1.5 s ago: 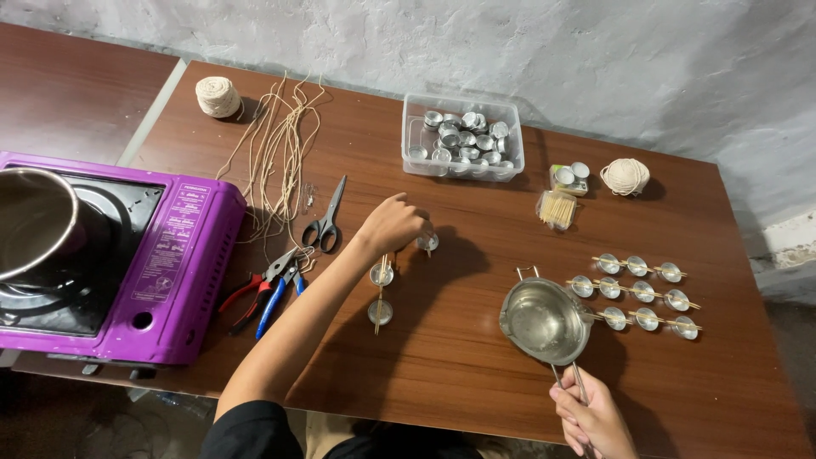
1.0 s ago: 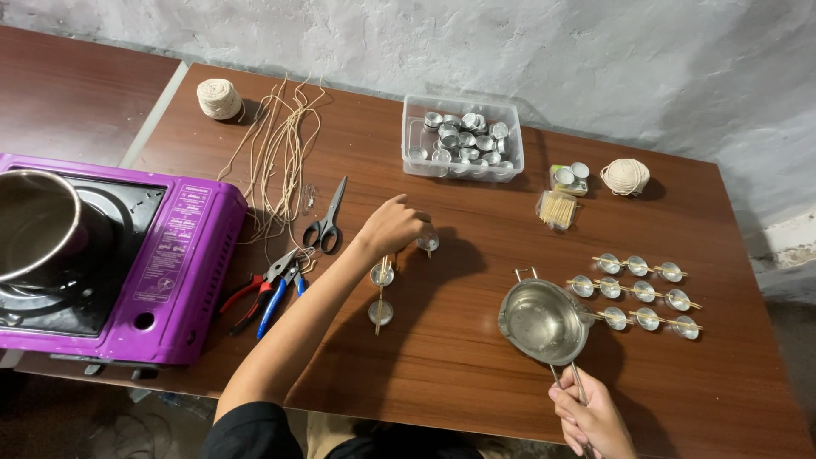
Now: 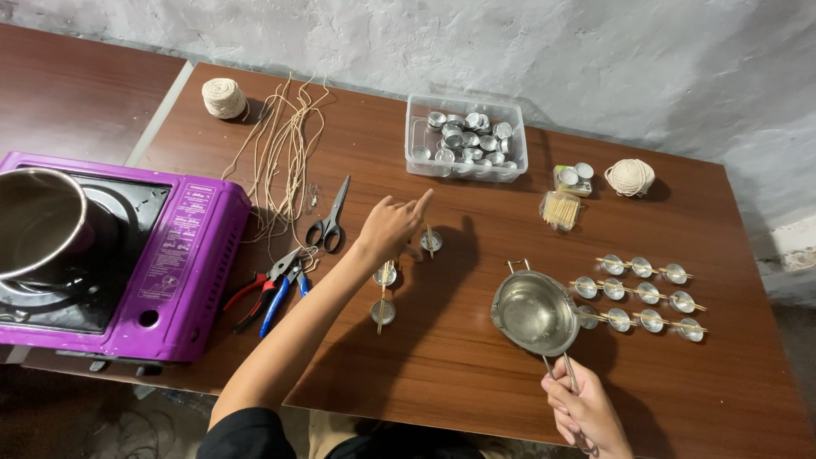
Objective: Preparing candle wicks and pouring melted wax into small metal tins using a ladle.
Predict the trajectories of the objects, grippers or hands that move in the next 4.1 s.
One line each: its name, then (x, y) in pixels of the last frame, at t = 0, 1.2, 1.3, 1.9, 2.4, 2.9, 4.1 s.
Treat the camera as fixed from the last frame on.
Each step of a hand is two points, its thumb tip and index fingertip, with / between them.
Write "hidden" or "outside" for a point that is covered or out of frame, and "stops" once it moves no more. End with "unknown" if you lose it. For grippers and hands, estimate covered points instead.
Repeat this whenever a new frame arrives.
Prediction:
steel wax pouring ladle: (535, 314) (534, 314) (534, 314) (530, 313) (519, 300) (490, 248) (475, 227)
left hand: (422, 264)/(432, 191) (416, 254)/(434, 215) (420, 262)/(443, 214) (422, 261)/(442, 224) (417, 261)/(436, 223) (378, 242)/(378, 223) (350, 248)/(348, 238)
right hand: (541, 378)/(557, 387) (538, 378)/(554, 386) (538, 379)/(553, 387) (535, 378)/(550, 384) (524, 364)/(538, 371) (492, 308)/(498, 310) (476, 285)/(480, 284)

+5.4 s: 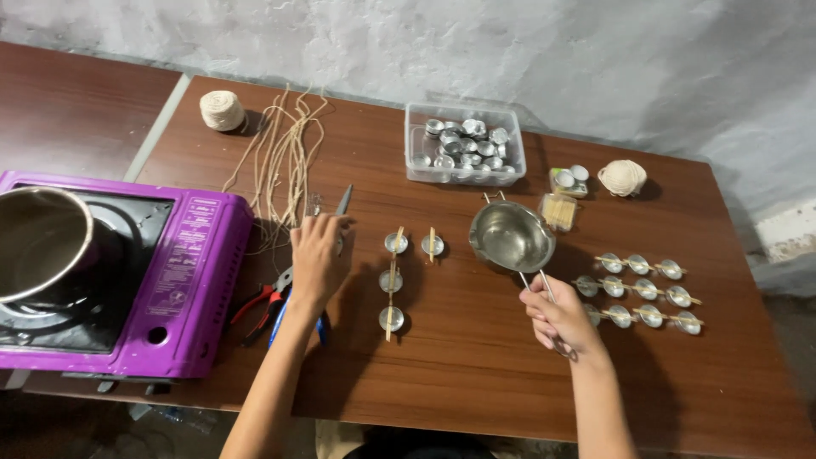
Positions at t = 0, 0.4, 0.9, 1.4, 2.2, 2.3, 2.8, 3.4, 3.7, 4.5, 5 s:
steel wax pouring ladle: (513, 238) (655, 307) (752, 381) (748, 378) (661, 327) (645, 318) (632, 313) (629, 313) (627, 312) (610, 307) (569, 295)
small metal tin with wick sticks: (587, 286) (587, 286) (598, 284) (591, 284) (459, 291) (440, 292) (430, 289) stops
left hand: (351, 235)/(352, 224) (503, 260)/(507, 242) (592, 293)/(594, 267) (586, 296)/(593, 273) (463, 291)/(443, 287) (446, 294)/(423, 294) (442, 296)/(414, 295) (408, 286)/(432, 282) (426, 279)/(425, 295) (412, 289)/(421, 295) (368, 231)/(362, 234)
right hand: (522, 294)/(525, 294) (654, 381)/(669, 393) (739, 455)/outside (737, 450)/outside (664, 397)/(679, 411) (650, 388)/(664, 398) (637, 381)/(650, 391) (634, 379)/(646, 390) (632, 378)/(646, 389) (617, 374)/(630, 380) (579, 360)/(591, 366)

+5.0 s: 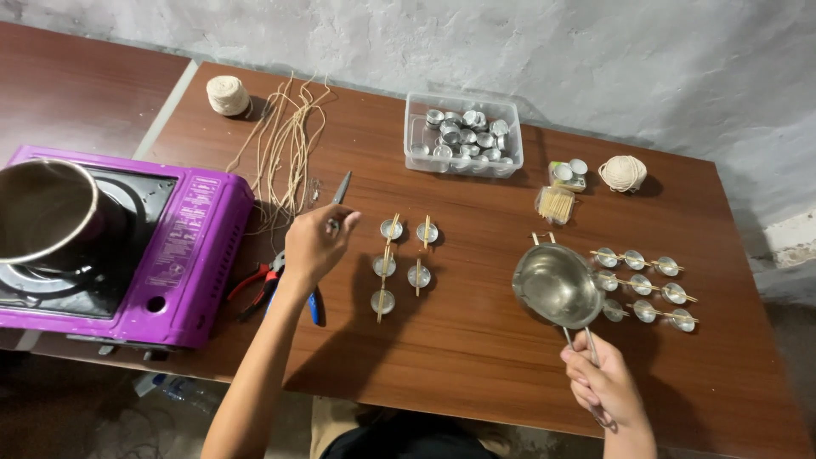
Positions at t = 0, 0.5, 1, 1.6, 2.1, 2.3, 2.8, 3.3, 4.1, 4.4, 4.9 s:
steel wax pouring ladle: (557, 287) (487, 266) (470, 260) (470, 258) (470, 258) (472, 259) (473, 258) (472, 257) (473, 257) (514, 274) (688, 373)
left hand: (359, 216)/(354, 219) (360, 213)/(350, 218) (366, 222)/(350, 226) (363, 221)/(350, 226) (363, 221)/(349, 227) (363, 222)/(349, 227) (362, 221)/(350, 227) (363, 221)/(350, 227) (362, 218)/(348, 221) (359, 190)/(351, 196) (562, 306)/(559, 265)
right hand: (563, 352)/(575, 358) (491, 325)/(507, 329) (475, 318)/(490, 324) (474, 315)/(490, 323) (477, 316)/(492, 323) (478, 317)/(493, 323) (480, 316)/(493, 322) (479, 315)/(494, 321) (479, 310)/(497, 318) (524, 340)/(539, 345) (672, 448)/outside

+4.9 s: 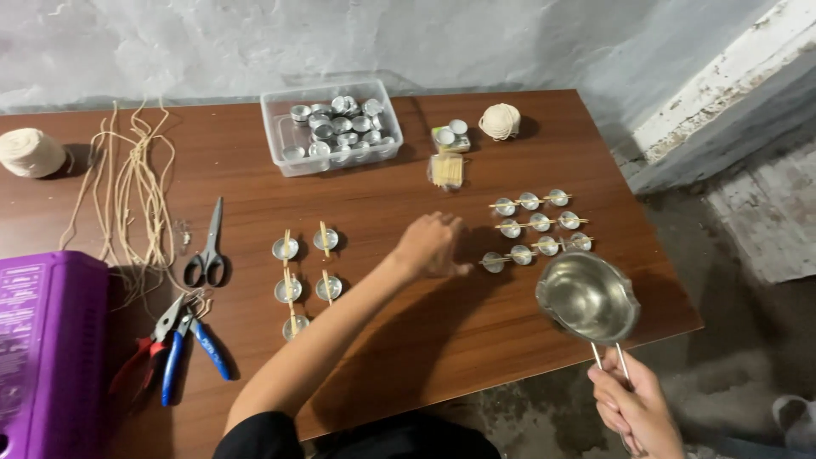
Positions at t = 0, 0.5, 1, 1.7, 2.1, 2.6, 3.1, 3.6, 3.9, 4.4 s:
steel wax pouring ladle: (588, 297) (610, 304) (570, 287) (450, 276) (436, 275) (432, 276) (425, 280) (409, 286) (397, 291) (388, 293)
small metal tin with wick sticks: (492, 261) (493, 262) (446, 272) (338, 338) (338, 342) (338, 337) stops
left hand: (472, 271)/(460, 232) (496, 279)/(490, 248) (455, 286)/(431, 269) (348, 337)/(319, 355) (347, 335)/(316, 356) (352, 340)/(314, 354) (356, 344)/(310, 356) (191, 269)/(182, 285) (200, 232)/(201, 247) (213, 240)/(208, 258)
right hand: (591, 370)/(608, 383) (611, 374)/(625, 382) (576, 356)/(594, 366) (475, 336)/(490, 339) (463, 333)/(478, 335) (460, 335)/(473, 336) (453, 338)/(467, 338) (435, 345)/(452, 345) (422, 350)/(440, 351) (417, 354)/(433, 353)

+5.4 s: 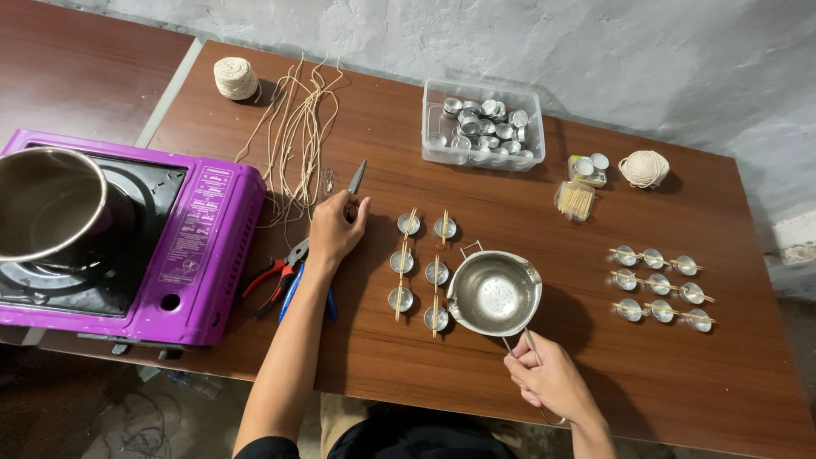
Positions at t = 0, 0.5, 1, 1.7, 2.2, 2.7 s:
steel wax pouring ladle: (495, 293) (494, 293) (496, 292) (641, 363) (730, 435) (719, 424)
left hand: (368, 201)/(357, 211) (369, 201)/(359, 212) (368, 199)/(357, 209) (568, 241)/(567, 231) (632, 330)/(619, 285) (629, 324)/(613, 287)
right hand: (508, 360)/(525, 366) (506, 360)/(524, 366) (508, 356)/(525, 362) (635, 437)/(655, 455) outside outside

